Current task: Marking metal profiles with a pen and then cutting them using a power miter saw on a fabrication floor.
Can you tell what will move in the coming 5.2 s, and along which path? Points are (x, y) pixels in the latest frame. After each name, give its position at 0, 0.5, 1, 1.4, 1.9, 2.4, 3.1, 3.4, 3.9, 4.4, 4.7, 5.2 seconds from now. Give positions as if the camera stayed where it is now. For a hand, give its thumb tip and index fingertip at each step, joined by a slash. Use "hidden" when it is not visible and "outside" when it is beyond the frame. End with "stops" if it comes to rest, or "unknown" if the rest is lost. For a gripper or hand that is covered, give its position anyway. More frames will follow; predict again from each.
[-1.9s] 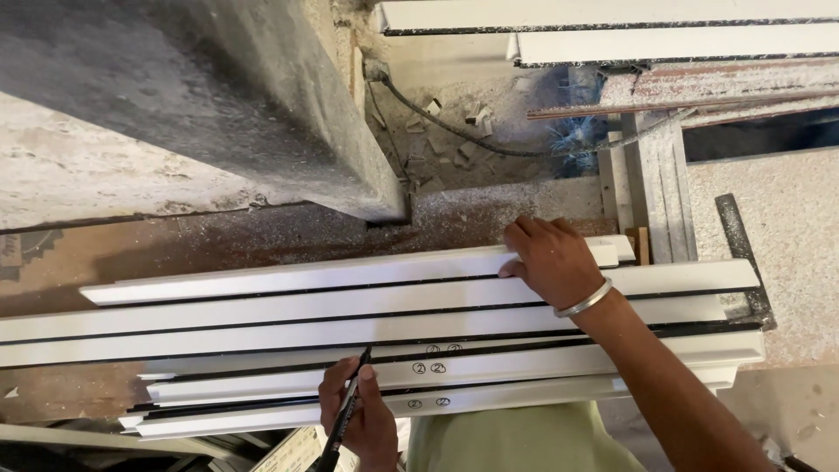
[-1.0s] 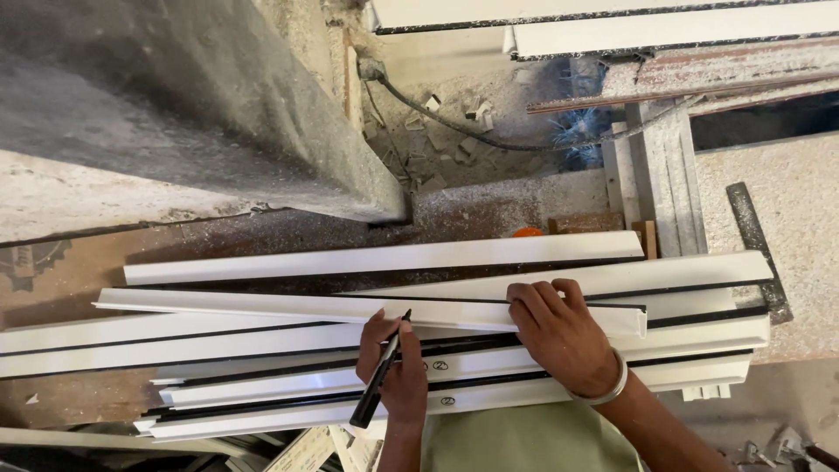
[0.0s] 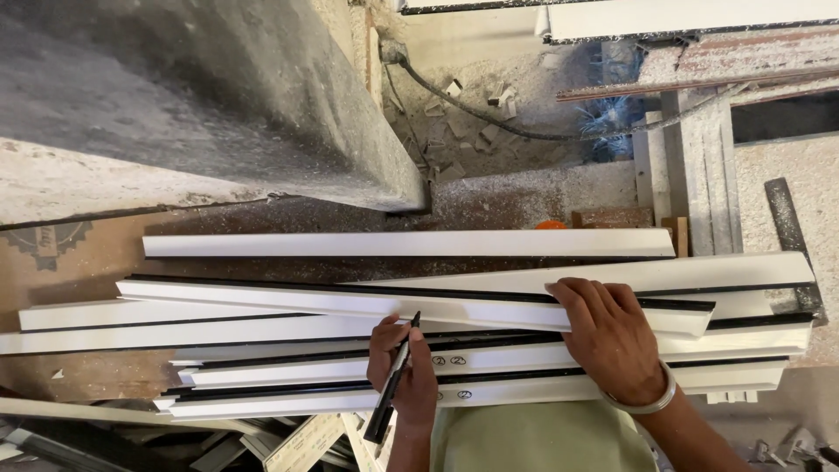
black marker pen: (392, 378) (395, 384) (396, 380) (397, 380) (418, 378) (419, 377) (403, 389) (394, 372) (398, 374) (399, 353) (404, 340) (407, 337)
short white profile with black seal: (413, 307) (409, 317) (412, 318) (412, 318) (411, 315) (414, 312) (407, 322) (404, 322) (416, 327) stops
short white profile with black seal: (408, 245) (408, 245) (408, 245) (408, 245) (408, 245) (408, 245) (408, 245) (408, 245) (425, 244) (447, 287) (451, 281) (454, 281)
left hand: (414, 329)/(411, 333) (415, 333)/(410, 334) (415, 331)/(413, 338) (414, 331)/(412, 336) (438, 331)/(434, 334) (442, 331)/(437, 335) (422, 342)/(413, 339) (417, 331)/(411, 325) (414, 339)/(401, 335) (421, 306)/(417, 310) (425, 296)/(419, 296) (428, 294)/(420, 291)
right hand: (577, 313)/(558, 282) (575, 318)/(545, 291) (575, 319)/(546, 292) (575, 319)/(546, 291) (573, 315)/(545, 289) (574, 315)/(546, 288) (567, 324)/(542, 288) (544, 339)/(546, 305) (548, 249)/(540, 217) (568, 296)/(552, 262) stops

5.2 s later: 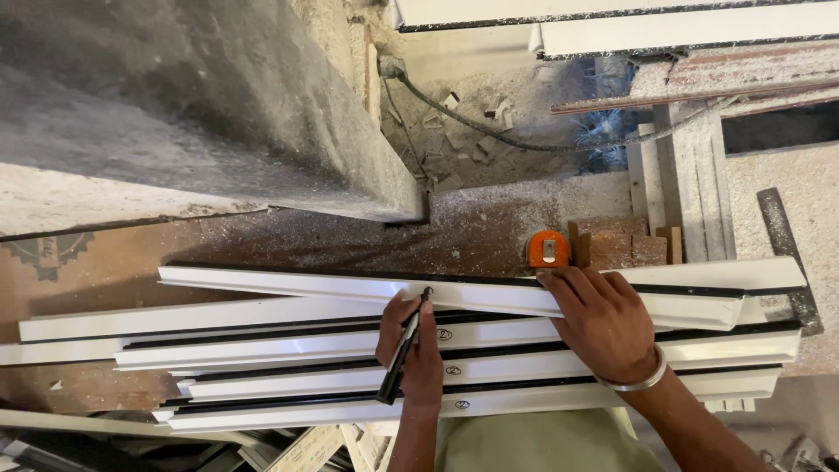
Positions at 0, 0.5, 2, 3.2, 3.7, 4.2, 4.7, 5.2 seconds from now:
black marker pen: (404, 347) (413, 355) (341, 409) (384, 413) (380, 376) (360, 282) (354, 365) (386, 404)
short white profile with black seal: (413, 337) (413, 337) (413, 337) (413, 337) (413, 337) (413, 337) (413, 337) (448, 397)
short white profile with black seal: (448, 294) (451, 294) (424, 239) (424, 228) (424, 228) hidden hidden hidden
medium white profile with black seal: (486, 367) (486, 367) (486, 367) (466, 372) (468, 323) (463, 227) (469, 222) (469, 222)
medium white profile with black seal: (473, 403) (473, 403) (473, 403) (460, 414) (455, 371) (444, 251) (439, 270) (439, 270)
medium white profile with black seal: hidden hidden hidden (453, 372) (453, 372) (453, 372) (453, 372) (428, 375)
left hand: (424, 305)/(417, 302) (438, 313)/(433, 314) (349, 364)/(346, 352) (369, 384)/(376, 363) (362, 341)/(369, 325) (386, 276)/(354, 248) (381, 344)/(348, 322) (416, 404)/(384, 364)
right hand: (562, 309)/(547, 272) (560, 310)/(547, 274) (550, 255)/(561, 209) (622, 378)/(602, 343) (662, 307)/(643, 283) (587, 266)/(605, 200) (592, 303)/(604, 239) (576, 397)/(567, 356)

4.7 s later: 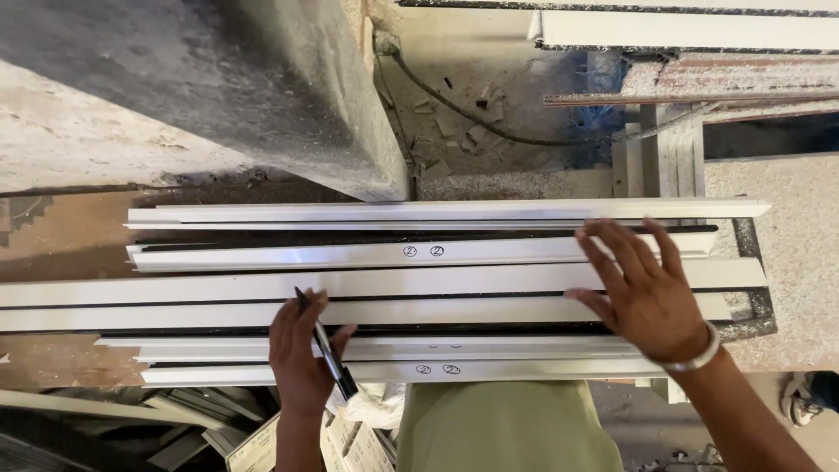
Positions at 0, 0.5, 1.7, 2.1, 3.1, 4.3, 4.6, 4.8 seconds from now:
black marker pen: (325, 344) (357, 386) (335, 420) (345, 287) (395, 364) (341, 337) (346, 360) (345, 354)
short white profile with black seal: (419, 371) (419, 383) (402, 402) (408, 286) (433, 255) stops
medium white profile with black seal: (413, 347) (401, 356) (390, 382) (389, 258) (396, 212) stops
long white profile with black seal: (361, 312) (361, 312) (361, 312) (361, 312) (361, 319) (346, 321) (353, 338) (357, 329)
long white profile with black seal: (380, 282) (380, 282) (380, 282) (380, 282) (380, 282) (361, 295) (363, 300) (373, 296)
left hand: (355, 324)/(322, 300) (387, 388)/(356, 346) (330, 382)/(329, 378) (333, 269)/(346, 251) (419, 337)/(400, 321) (343, 306)/(339, 303) (353, 326)/(345, 319) (354, 323)/(344, 318)
right hand: (568, 293)/(583, 231) (546, 388)/(540, 347) (591, 362)/(589, 333) (598, 280)/(590, 221) (527, 338)/(536, 304) (643, 314)/(703, 288) (645, 312)/(698, 287) (651, 318)/(706, 296)

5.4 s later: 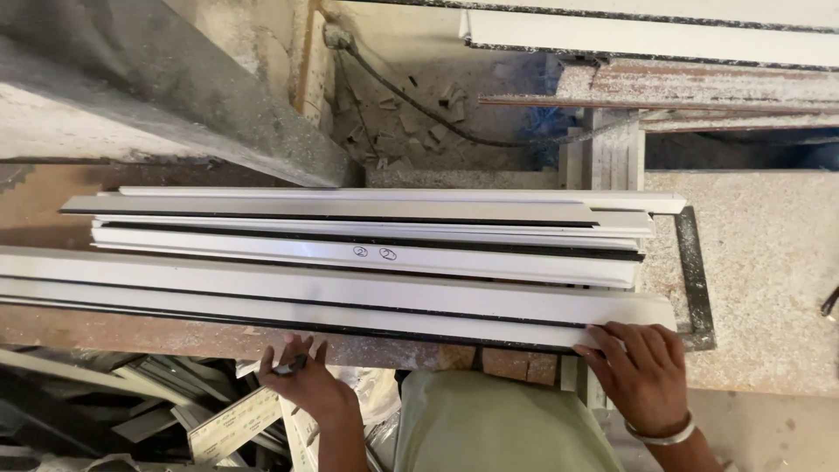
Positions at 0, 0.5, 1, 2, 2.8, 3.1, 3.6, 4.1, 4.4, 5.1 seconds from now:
black marker pen: (290, 366) (364, 354) (343, 398) (355, 392) (376, 374) (373, 375) (374, 370) (390, 375) (391, 377) (359, 390)
long white profile with black seal: (302, 316) (326, 310) (306, 316) (322, 325) (337, 320) (340, 319) (347, 319) stops
long white profile with black seal: (321, 288) (341, 279) (356, 277) stops
left hand: (291, 334)/(278, 347) (385, 326)/(351, 317) (351, 371)/(347, 338) (365, 352)/(357, 338) (404, 340)/(398, 337) (403, 340)/(397, 339) (406, 339)/(398, 333) (418, 341)/(411, 334) (419, 343)/(415, 341) (388, 348)/(382, 344)
right hand: (579, 348)/(595, 329) (596, 312)/(631, 302) (543, 352)/(554, 314) (572, 328)/(546, 299) (570, 329)/(548, 299) (572, 327)/(548, 298) (568, 326)/(549, 298) (566, 324)/(546, 296) (568, 324)/(547, 296) (564, 335)/(549, 308)

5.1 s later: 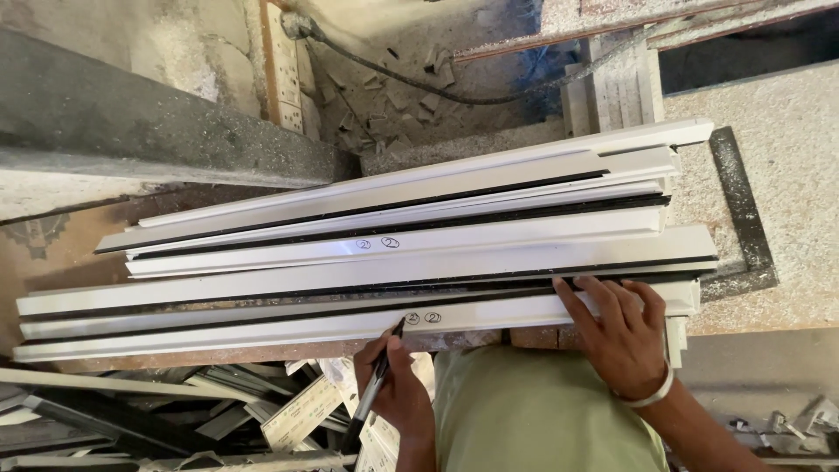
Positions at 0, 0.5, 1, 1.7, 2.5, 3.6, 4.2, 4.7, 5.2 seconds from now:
black marker pen: (374, 384) (371, 385) (343, 398) (365, 372) (374, 372) (389, 371) (388, 370) (355, 384) (360, 376)
long white profile with black seal: (347, 324) (346, 351) stops
long white profile with black seal: (347, 304) (347, 304) (329, 314) (364, 321) (372, 322) (373, 320) (371, 317) (365, 322) (349, 325)
left hand: (397, 340)/(392, 335) (389, 348)/(385, 343) (358, 351)/(358, 348) (386, 337)/(383, 333) (392, 335)/(389, 333) (410, 334)/(405, 330) (405, 330)/(405, 331) (370, 344)/(371, 345) (373, 340)/(375, 339)
right hand: (582, 305)/(562, 278) (562, 364)/(565, 327) (517, 331)/(532, 294) (579, 308)/(574, 302) (582, 310)/(577, 302) (583, 309)/(576, 301) (579, 309)/(575, 300) (552, 350)/(577, 316) (655, 258)/(689, 230)

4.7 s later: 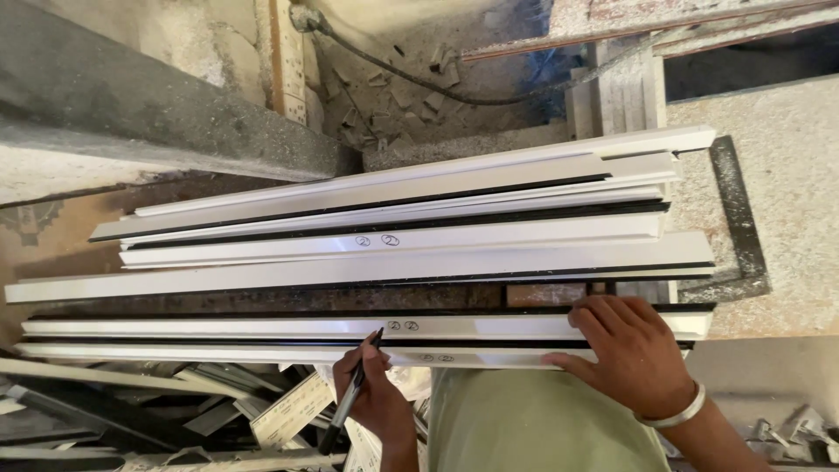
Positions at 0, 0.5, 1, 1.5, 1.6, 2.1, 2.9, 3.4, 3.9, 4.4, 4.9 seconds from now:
black marker pen: (351, 389) (357, 381) (348, 383) (363, 374) (363, 370) (368, 363) (369, 360) (390, 362) (391, 363) (365, 368) (347, 389)
long white profile with black seal: hidden hidden (344, 298) (356, 315) (358, 314) (359, 314) (362, 312) (361, 312) (359, 314) (357, 314) (350, 311)
left hand: (367, 349)/(368, 350) (370, 345)/(372, 344) (368, 339)/(365, 335) (388, 336)/(382, 333) (387, 333)/(384, 330) (388, 328)/(383, 324) (397, 324)/(390, 321) (411, 325)/(405, 321) (415, 327)/(411, 324) (391, 331)/(387, 327) (368, 344)/(362, 341)
right hand: (551, 356)/(577, 321) (654, 265)/(688, 237) (634, 309)/(648, 286) (645, 301)/(643, 303) (649, 302)/(648, 303) (643, 301)/(644, 303) (644, 304)/(643, 303) (640, 308)/(642, 305) (638, 303)/(637, 301) (630, 313)/(639, 305) (642, 284)/(670, 258)

